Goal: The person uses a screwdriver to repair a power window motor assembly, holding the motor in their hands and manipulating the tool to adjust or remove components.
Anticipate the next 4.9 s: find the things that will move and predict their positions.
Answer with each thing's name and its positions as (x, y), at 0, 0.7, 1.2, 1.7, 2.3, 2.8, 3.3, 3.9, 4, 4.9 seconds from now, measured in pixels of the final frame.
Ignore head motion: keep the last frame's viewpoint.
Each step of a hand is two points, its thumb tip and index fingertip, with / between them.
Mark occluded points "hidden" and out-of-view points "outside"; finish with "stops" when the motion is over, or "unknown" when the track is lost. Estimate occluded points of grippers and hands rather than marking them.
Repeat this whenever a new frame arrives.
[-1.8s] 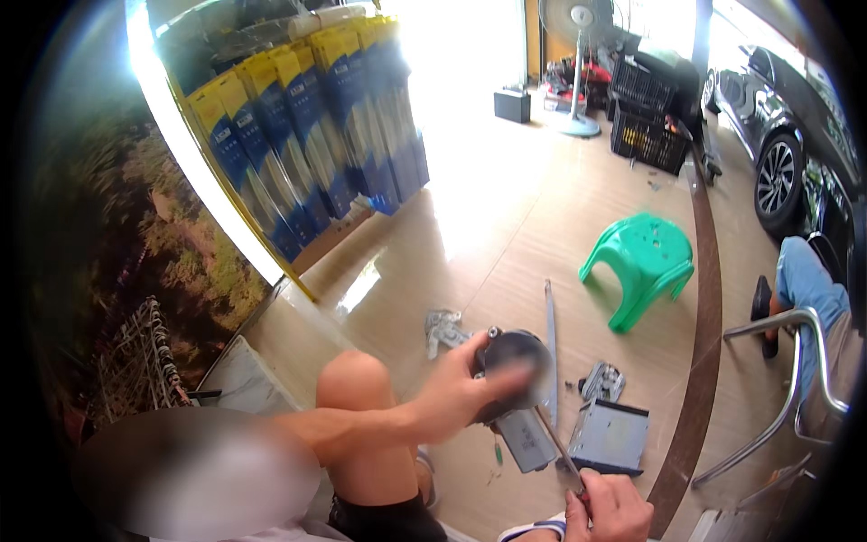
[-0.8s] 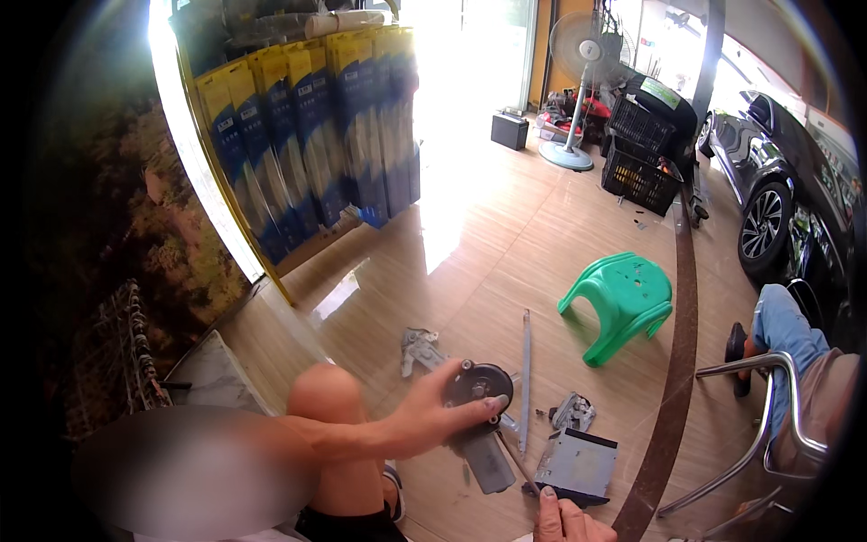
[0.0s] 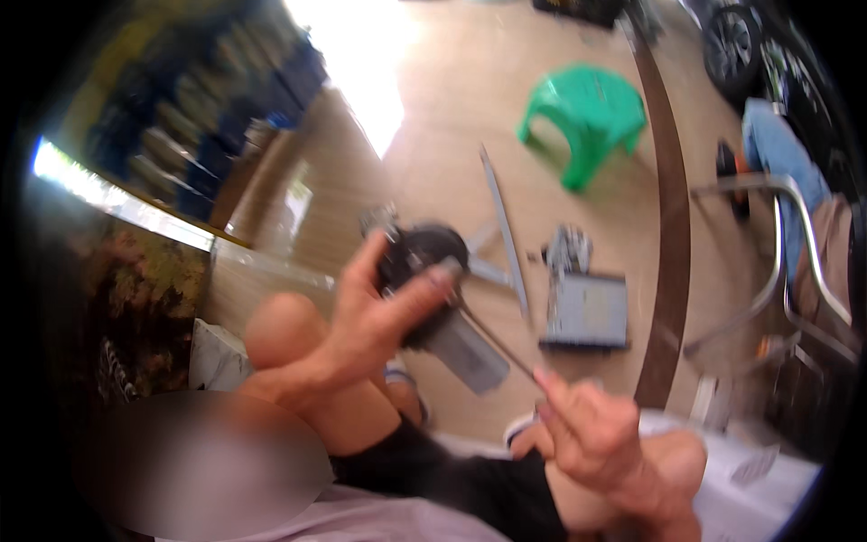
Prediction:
black and silver power window motor: (436, 309) (380, 248) (381, 257) (360, 250) (422, 227) (446, 217) (447, 219) (453, 221) stops
red-handled screwdriver: (531, 377) (625, 274) (612, 281) (604, 285) (604, 294) (549, 258) (489, 261) (489, 271) stops
left hand: (448, 269)/(438, 244) (343, 194)/(373, 201) (320, 192)/(363, 206) (306, 193)/(341, 204) (374, 175)/(417, 190) (403, 164)/(441, 191) (397, 165)/(430, 195) (406, 164)/(438, 191) stops
right hand: (543, 405)/(540, 375) (626, 297)/(629, 295) (584, 287)/(597, 280) (588, 287)/(598, 290) (592, 294)/(593, 302) (540, 240)/(540, 237) (465, 255)/(464, 256) (474, 267)/(465, 267) (474, 265)/(463, 267) (465, 266)/(464, 278)

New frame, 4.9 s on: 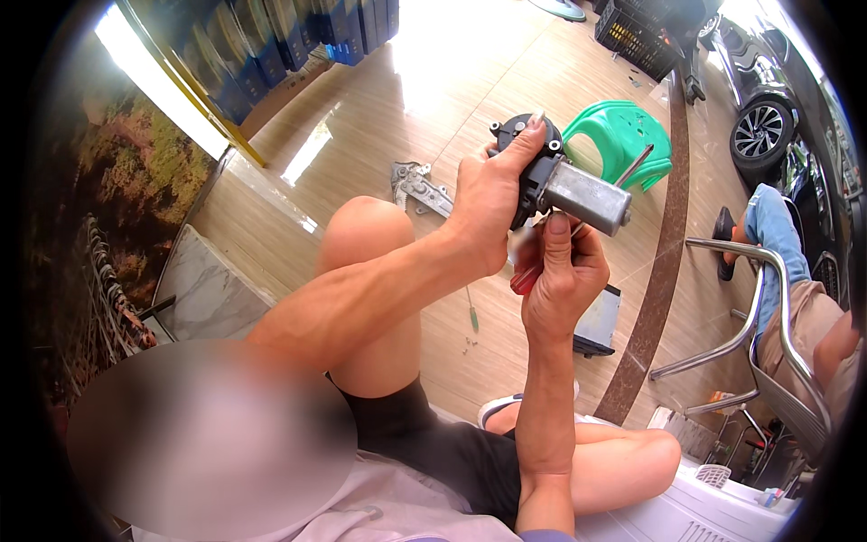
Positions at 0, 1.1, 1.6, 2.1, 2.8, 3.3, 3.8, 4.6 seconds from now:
black and silver power window motor: (554, 182) (559, 190) (554, 188) (532, 191) (514, 175) (500, 197) (461, 215) (524, 195)
red-handled screwdriver: (580, 224) (583, 239) (578, 239) (562, 226) (541, 229) (528, 252) (503, 261) (558, 245)
left hand: (533, 120)/(550, 152) (545, 131)/(549, 155) (541, 135)/(543, 153) (525, 137)/(526, 153) (507, 133)/(513, 160) (480, 132)/(491, 166) (428, 142)/(444, 163) (512, 137)/(511, 155)
right hand: (560, 213)/(547, 226) (564, 222)/(555, 229) (557, 223)/(548, 232) (528, 225)/(525, 229) (526, 212)/(512, 217) (510, 231)/(491, 237) (471, 250)/(453, 246) (530, 227)/(520, 229)

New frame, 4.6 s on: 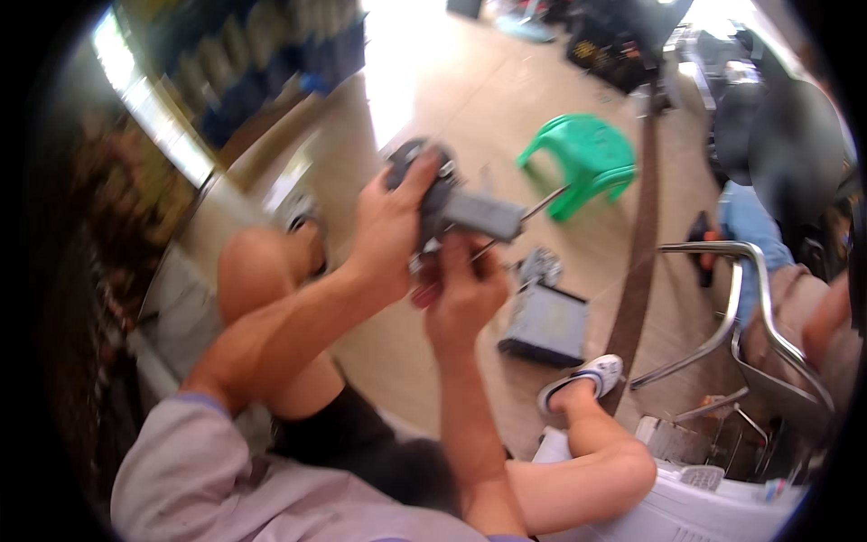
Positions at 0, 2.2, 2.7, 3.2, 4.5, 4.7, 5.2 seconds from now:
black and silver power window motor: (447, 203) (445, 221) (446, 226) (452, 220) (441, 212) (445, 208) (459, 208)
red-handled screwdriver: (485, 248) (493, 276) (495, 280) (496, 275) (513, 268) (507, 263) (587, 251)
left hand: (428, 150)/(434, 168) (427, 173)/(432, 188) (431, 174)/(436, 191) (426, 174)/(440, 196) (416, 163)/(427, 191) (418, 161)/(429, 189) (429, 164)/(445, 188)
right hand: (455, 233)/(447, 236) (450, 256)/(448, 249) (450, 261)/(447, 257) (453, 254)/(454, 245) (495, 279)/(517, 258) (502, 272)/(517, 247) (627, 260)/(642, 247)

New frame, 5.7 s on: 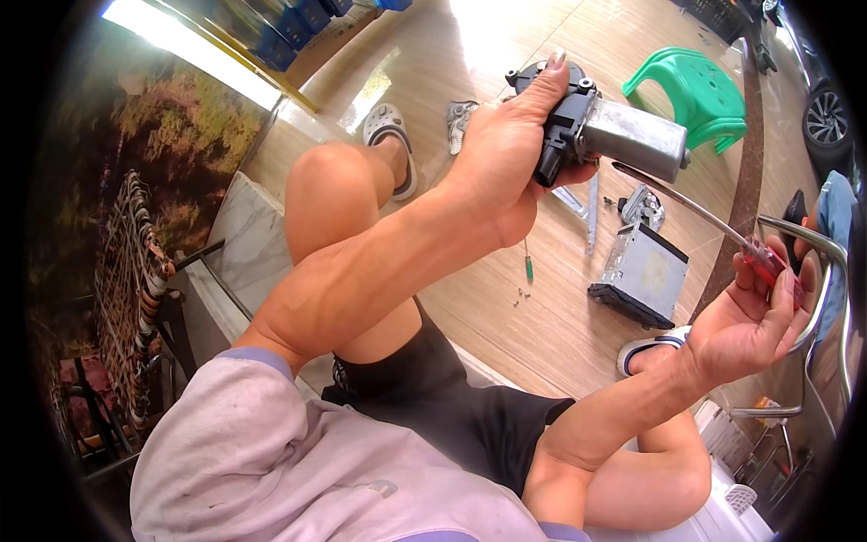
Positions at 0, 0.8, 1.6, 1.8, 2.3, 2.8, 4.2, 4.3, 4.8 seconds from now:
right hand: (790, 279)/(804, 250) (792, 288)/(805, 257) (790, 283)/(802, 252) (790, 283)/(802, 253) (790, 286)/(807, 256) (790, 283)/(805, 255) (792, 278)/(806, 249) (795, 271)/(805, 245) (797, 267)/(807, 229)

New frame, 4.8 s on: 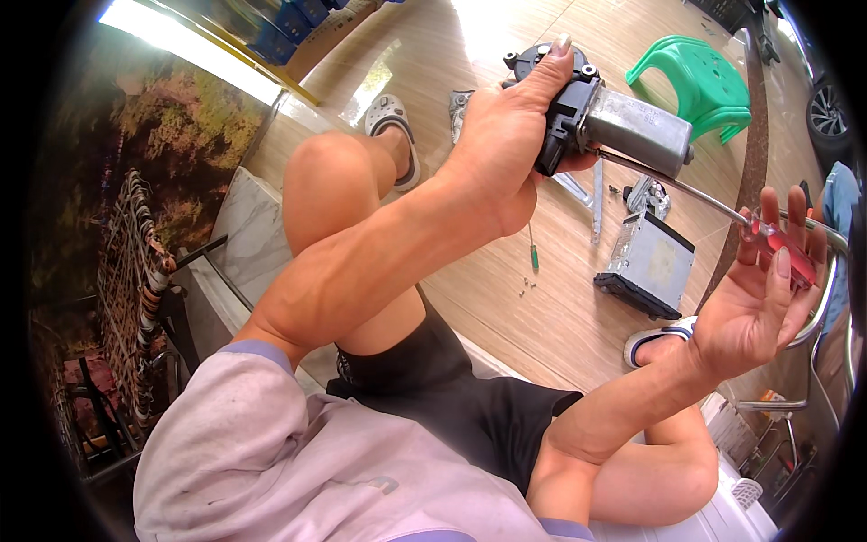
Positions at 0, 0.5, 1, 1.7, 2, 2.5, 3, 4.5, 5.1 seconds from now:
black and silver power window motor: (591, 114) (586, 113) (573, 108) (569, 106) (565, 100) (560, 93) (557, 89) (546, 85) (540, 81)
red-handled screwdriver: (717, 206) (711, 205) (697, 194) (690, 188) (686, 186) (681, 180) (677, 176) (659, 170) (656, 164)
left hand: (568, 50)/(581, 80) (561, 46)/(572, 84) (560, 52)/(565, 74) (555, 50)/(559, 69) (549, 44)/(554, 63) (539, 36)/(547, 55) (532, 30)/(542, 56) (525, 30)/(530, 47) (520, 25)/(526, 45)
right hand: (807, 255)/(815, 217) (788, 243)/(809, 211) (767, 234)/(786, 202) (775, 225)/(783, 190) (759, 215)/(770, 187) (765, 225)/(775, 188) (755, 216)/(762, 188) (724, 195)/(734, 178) (735, 199)/(739, 175)

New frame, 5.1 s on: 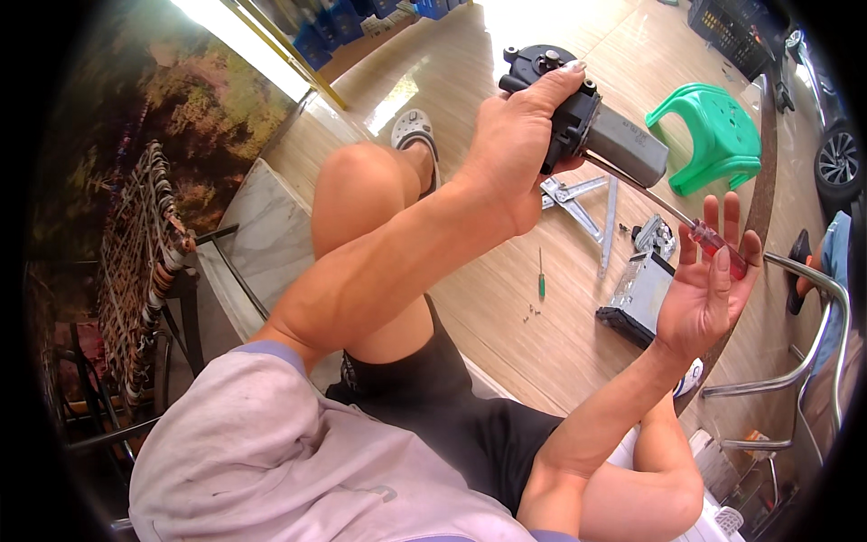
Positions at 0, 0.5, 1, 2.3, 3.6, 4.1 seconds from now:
black and silver power window motor: (584, 125) (589, 123) (559, 103) (540, 87) (546, 102) (504, 51)
red-handled screwdriver: (673, 211) (673, 212) (656, 198) (647, 195) (651, 204) (582, 179)
left hand: (575, 70)/(575, 88) (581, 69)/(579, 84) (576, 102)/(558, 54) (525, 38)/(530, 50) (541, 49)/(536, 65) outside/(490, 7)
right hand: (740, 248)/(746, 227) (734, 252)/(739, 226) (725, 233)/(729, 212) (694, 221)/(698, 214) (709, 241)/(712, 231) (632, 214)/(618, 211)

